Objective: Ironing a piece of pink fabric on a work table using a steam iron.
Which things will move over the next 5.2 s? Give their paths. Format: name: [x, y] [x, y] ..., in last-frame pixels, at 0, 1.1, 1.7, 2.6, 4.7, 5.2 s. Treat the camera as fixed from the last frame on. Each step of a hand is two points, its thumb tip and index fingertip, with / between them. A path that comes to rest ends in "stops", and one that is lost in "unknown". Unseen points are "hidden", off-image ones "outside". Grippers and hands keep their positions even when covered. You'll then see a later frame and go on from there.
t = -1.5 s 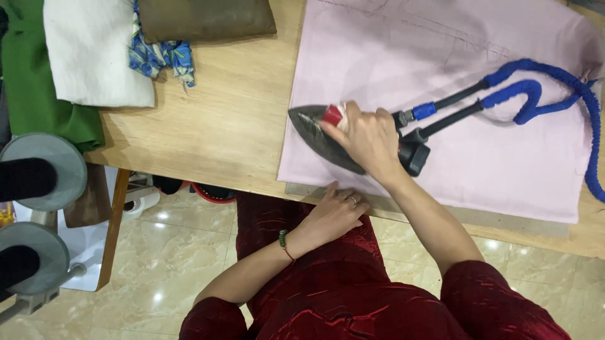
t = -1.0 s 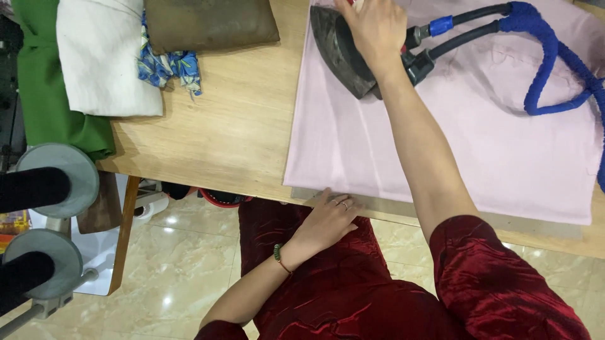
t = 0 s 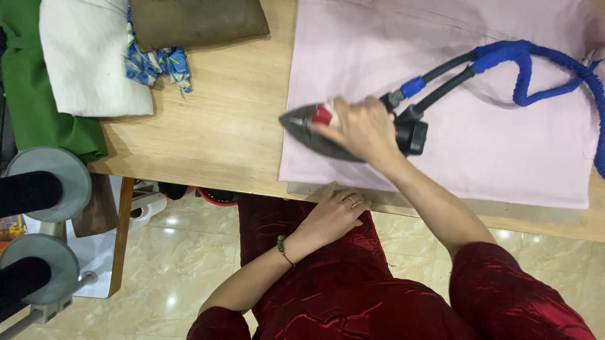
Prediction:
black steam iron with blue hose: [352, 132] [348, 156] [351, 134] [363, 45] [363, 32] [362, 33]
left hand: [361, 224]/[366, 205] [367, 223]/[373, 205] [362, 217]/[366, 199] [351, 216]/[356, 193] [356, 209]/[362, 189] [355, 209]/[362, 187]
right hand: [311, 131]/[340, 112] [310, 170]/[334, 147] [310, 141]/[339, 117] [322, 14]/outside outside outside

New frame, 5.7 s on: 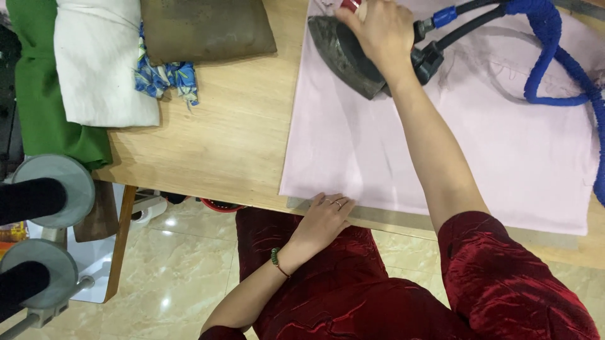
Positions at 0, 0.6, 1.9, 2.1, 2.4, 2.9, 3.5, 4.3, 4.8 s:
black steam iron with blue hose: [371, 52] [370, 133] [376, 53] [377, 41] [388, 112] [410, 142] [415, 128] [472, 104] [461, 95]
left hand: [349, 222]/[355, 202] [348, 221]/[354, 199] [347, 226]/[352, 204] [347, 224]/[352, 202] [352, 223]/[360, 203] [365, 233]/[374, 209] [374, 236]/[382, 211] [397, 238]/[410, 215] [402, 213]/[404, 214]
right hand: [338, 10]/outside [334, 135]/[362, 120] unknown

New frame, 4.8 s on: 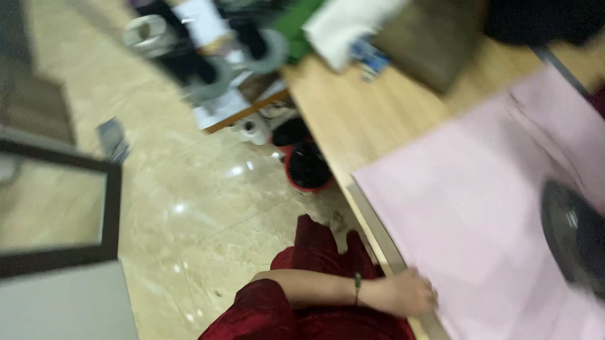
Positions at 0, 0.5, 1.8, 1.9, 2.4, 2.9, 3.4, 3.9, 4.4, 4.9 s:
black steam iron with blue hose: [580, 251] [575, 237] [572, 308] [571, 318] outside outside outside outside outside outside
left hand: [424, 303]/[425, 307] [445, 312]/[449, 312] outside outside outside outside outside outside outside outside

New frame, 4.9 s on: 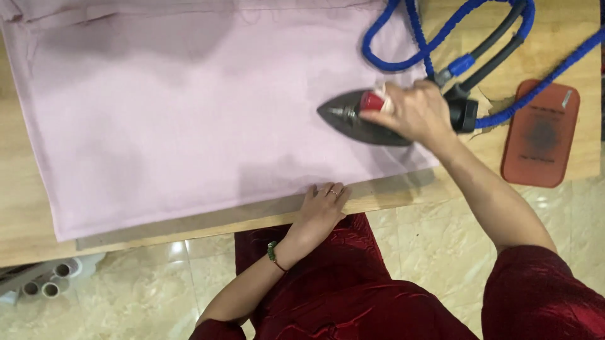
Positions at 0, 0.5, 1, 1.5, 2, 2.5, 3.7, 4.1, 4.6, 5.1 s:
black steam iron with blue hose: [393, 115] [398, 39] [409, 118] [382, 83] [342, 30] [348, 135] [286, 149] [366, 129] [383, 108] [400, 83]
left hand: [342, 217]/[348, 192] [347, 211]/[349, 185] [393, 188]/[408, 175] [392, 203]/[408, 182] [381, 182]/[382, 166] [375, 201]/[374, 192] [343, 228]/[348, 204] [345, 221]/[355, 204] [345, 212]/[357, 192] [346, 215]/[360, 190]
right hand: [363, 119]/[391, 97] [358, 42]/[388, 14] [377, 127]/[396, 92] [342, 72]/[372, 50] outside/[338, 2] [323, 145]/[333, 107] [257, 178]/[272, 141] [335, 139]/[359, 110] [351, 112]/[375, 81] [365, 81]/[393, 66]

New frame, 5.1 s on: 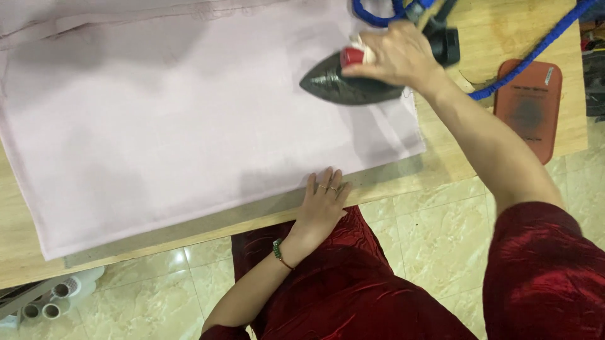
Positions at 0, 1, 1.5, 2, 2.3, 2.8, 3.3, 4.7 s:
black steam iron with blue hose: [378, 72] [347, 42] [332, 28] [347, 86] [356, 122] [358, 119] [389, 109] [526, 139]
left hand: [337, 210]/[348, 184] [350, 210]/[358, 184] [333, 207]/[341, 182] [324, 219]/[332, 190] [337, 220]/[340, 195] [339, 221]/[344, 196] [344, 218]/[350, 194] [132, 198]/[125, 192]

